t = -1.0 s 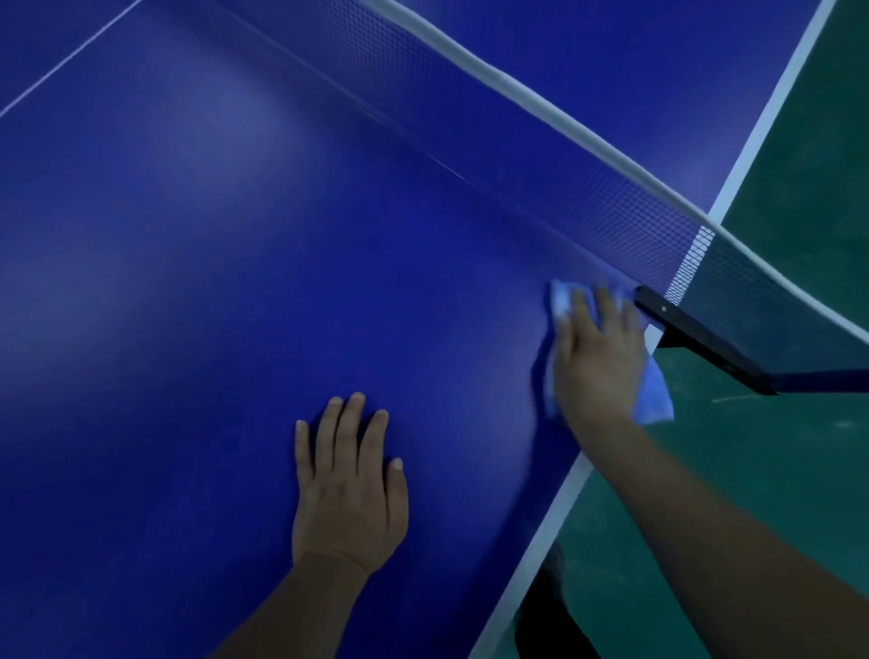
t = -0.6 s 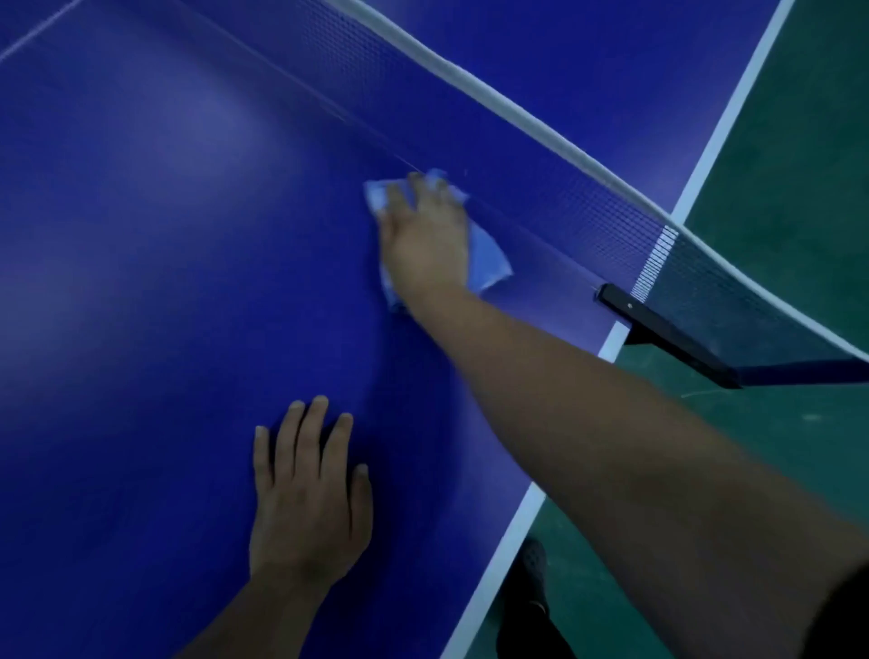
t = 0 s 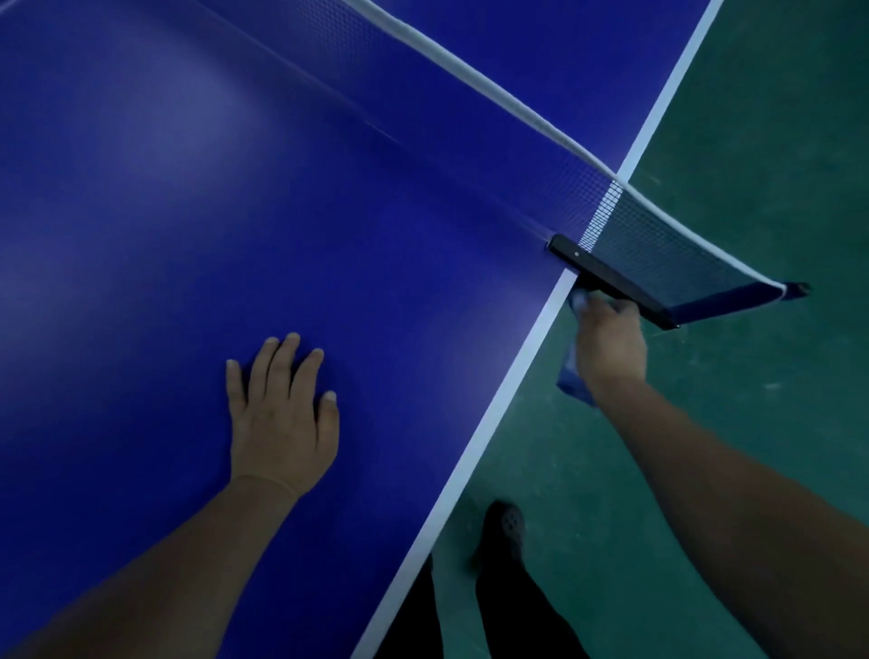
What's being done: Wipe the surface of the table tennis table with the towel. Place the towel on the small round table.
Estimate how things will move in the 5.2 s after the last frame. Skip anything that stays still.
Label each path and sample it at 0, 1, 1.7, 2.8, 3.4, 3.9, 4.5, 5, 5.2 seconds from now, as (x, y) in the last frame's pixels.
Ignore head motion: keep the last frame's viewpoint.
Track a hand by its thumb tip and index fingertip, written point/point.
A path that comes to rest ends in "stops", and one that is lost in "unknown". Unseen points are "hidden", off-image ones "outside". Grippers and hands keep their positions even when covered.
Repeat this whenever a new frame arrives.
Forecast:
blue towel: (581, 353) (742, 467) outside outside outside outside outside outside outside
left hand: (324, 393)/(307, 358) (567, 465)/(555, 432) outside outside outside outside outside outside outside
right hand: (591, 304)/(593, 303) (734, 432)/(730, 411) outside outside outside outside outside outside outside

